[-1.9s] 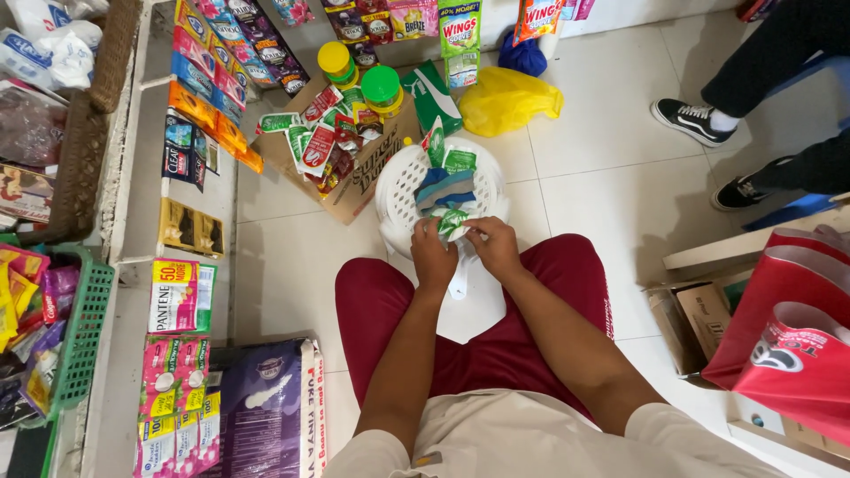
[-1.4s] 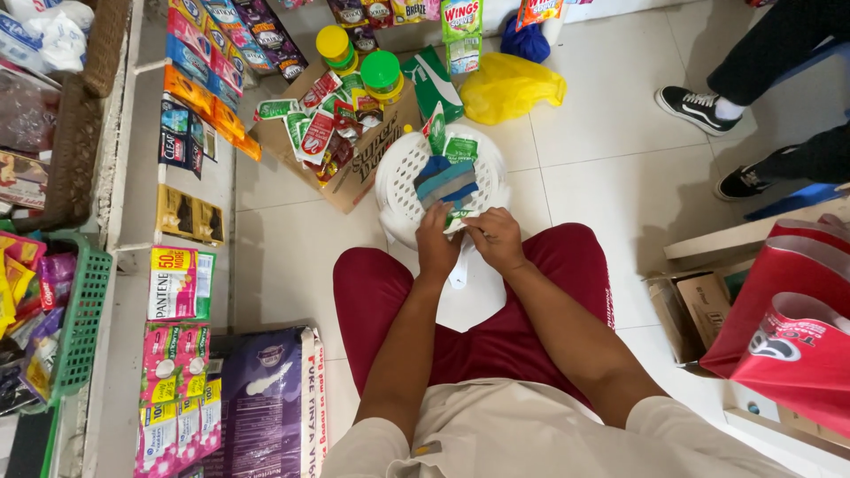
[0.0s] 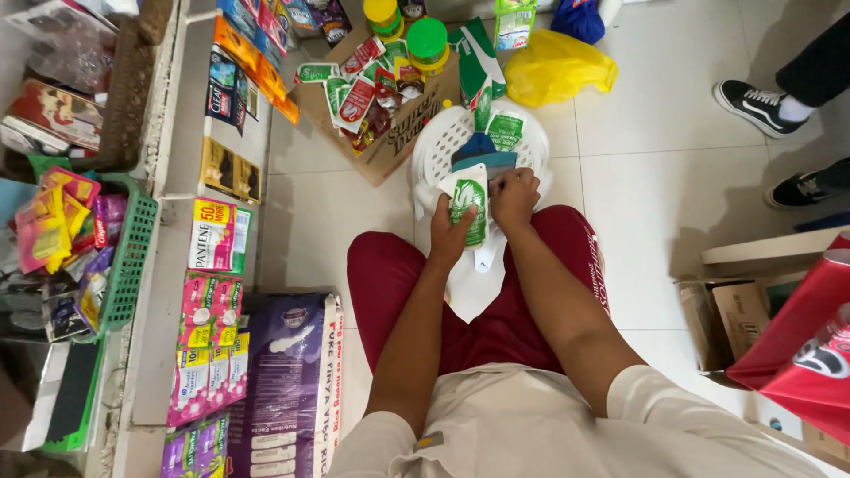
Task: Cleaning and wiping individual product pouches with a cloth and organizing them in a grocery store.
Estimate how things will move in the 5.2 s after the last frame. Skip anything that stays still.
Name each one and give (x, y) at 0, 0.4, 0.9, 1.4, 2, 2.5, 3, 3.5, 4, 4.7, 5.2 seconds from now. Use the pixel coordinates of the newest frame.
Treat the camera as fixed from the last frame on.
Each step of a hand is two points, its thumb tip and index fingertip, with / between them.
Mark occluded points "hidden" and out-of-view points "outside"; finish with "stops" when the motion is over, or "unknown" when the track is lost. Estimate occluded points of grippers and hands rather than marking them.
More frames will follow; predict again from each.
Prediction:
green and white swan pouch: (466, 206) (463, 205) (483, 214) (528, 225) (532, 225) (535, 235) (534, 228) (490, 181) (484, 199) (457, 199) (499, 208)
blue and grey cloth: (483, 158) (484, 157) (544, 196) (555, 250) (564, 235) (558, 227) (574, 216) (501, 216) (507, 241) (497, 230) (533, 198)
left hand: (478, 205)/(466, 199) (473, 204)/(462, 196) (494, 209)/(483, 198) (538, 225)/(529, 210) (539, 227)/(529, 211) (542, 243)/(534, 224) (539, 234)/(534, 217) (483, 206)/(480, 181) (489, 221)/(476, 199) (467, 212)/(448, 196) (500, 217)/(481, 195)
right hand: (494, 182)/(498, 184) (488, 190)/(497, 170) (563, 159)/(555, 163) (548, 190)/(552, 189) (558, 186)/(562, 178) (545, 205)/(546, 209) (573, 188)/(571, 195) (513, 211)/(523, 179) (515, 219)/(509, 217) (508, 234)/(506, 225) (522, 215)/(528, 210)

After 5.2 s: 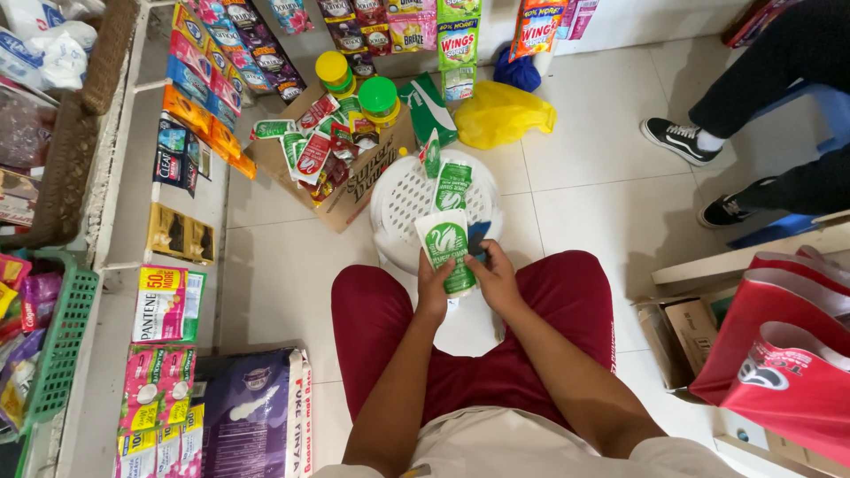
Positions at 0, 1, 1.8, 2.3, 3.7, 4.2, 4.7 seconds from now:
green and white swan pouch: (448, 251) (423, 246) (427, 246) (430, 248) (457, 253) (442, 259) (455, 235)
blue and grey cloth: (477, 239) (440, 260) (441, 279) (444, 282) (465, 291) (427, 53) (454, 236)
left hand: (450, 259)/(431, 239) (429, 259)/(424, 246) (422, 249)/(420, 240) (426, 250)/(422, 241) (455, 263)/(449, 247) (428, 255)/(430, 242) (441, 239)/(445, 228)
right hand: (468, 256)/(473, 251) (448, 296)/(436, 273) (449, 284)/(444, 264) (457, 280)/(446, 273) (462, 290)/(460, 255) (456, 57)/outside (452, 290)/(446, 263)

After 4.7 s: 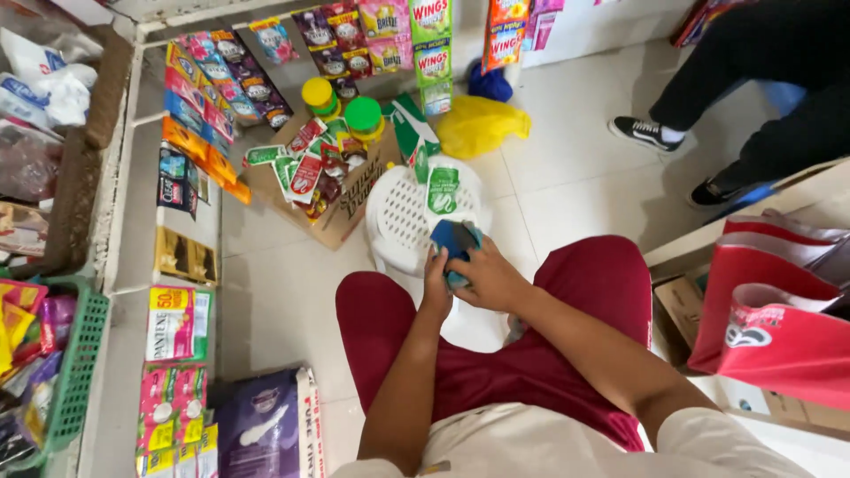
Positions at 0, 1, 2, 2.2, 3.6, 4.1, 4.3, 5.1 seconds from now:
green and white swan pouch: (454, 247) (426, 221) (449, 227) (460, 232) (479, 255) (474, 244) (472, 243) (481, 255)
blue and grey cloth: (454, 247) (448, 249) (456, 249) (461, 242) (474, 213) (460, 227) (457, 230) (476, 211)
left hand: (441, 252)/(444, 241) (420, 237)/(419, 225) (435, 249)/(444, 235) (448, 250)/(451, 229) (463, 258)/(473, 231) (457, 251)/(467, 226) (454, 251)/(462, 226) (463, 261)/(473, 232)
right hand: (457, 299)/(449, 273) (457, 274)/(445, 231) (472, 275)/(453, 258) (484, 255)/(462, 245) (486, 236)/(475, 231) (480, 248)/(468, 245) (477, 249)/(465, 247) (488, 234)/(477, 228)

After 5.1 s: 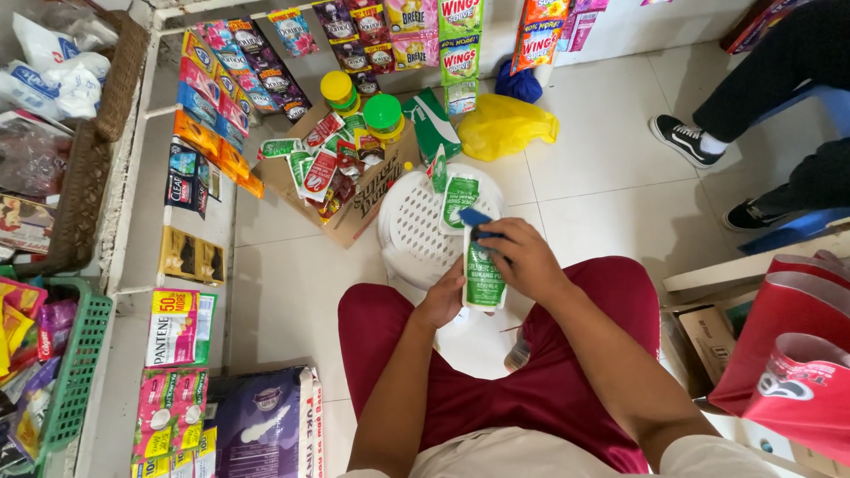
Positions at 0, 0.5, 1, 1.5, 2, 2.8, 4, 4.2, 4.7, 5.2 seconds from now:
green and white swan pouch: (483, 271) (475, 244) (462, 245) (464, 250) (479, 259) (477, 259) (474, 240) (482, 261) (475, 242) (467, 250)
blue and grey cloth: (479, 226) (458, 258) (466, 264) (486, 239) (481, 236) (486, 238) (479, 266) (488, 248) (480, 265) (464, 241)
left hand: (464, 278)/(477, 245) (451, 269)/(463, 243) (444, 260)/(454, 239) (444, 260)/(459, 235) (456, 267)/(468, 240) (452, 264)/(471, 242) (459, 265)/(468, 240) (462, 267)/(477, 242) (458, 265)/(468, 243) (443, 264)/(458, 238)
right hand: (490, 251)/(478, 245) (474, 279)/(464, 274) (476, 283)/(468, 277) (489, 264)/(481, 255) (486, 262)/(479, 254) (489, 263)/(480, 252) (486, 277)/(475, 258) (498, 262)/(488, 245) (484, 281)/(475, 257) (471, 297)/(463, 257)

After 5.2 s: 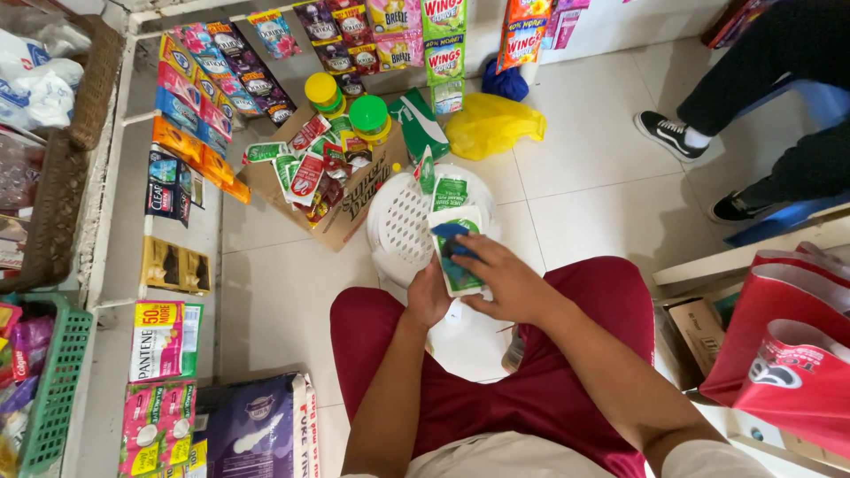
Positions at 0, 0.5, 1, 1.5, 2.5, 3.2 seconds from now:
green and white swan pouch: (458, 251) (454, 253) (476, 267) (460, 247) (444, 237) (449, 233)
blue and grey cloth: (454, 242) (463, 242) (471, 242) (473, 247) (454, 257) (454, 257)
left hand: (434, 266)/(449, 239) (429, 262)/(446, 236) (449, 271)/(468, 247) (439, 258)/(457, 245) (427, 257)/(434, 232) (435, 259)/(441, 232)
right hand: (462, 298)/(453, 258) (466, 273)/(457, 241) (468, 263)/(460, 234) (480, 284)/(461, 262) (465, 294)/(454, 268) (460, 292)/(455, 268)

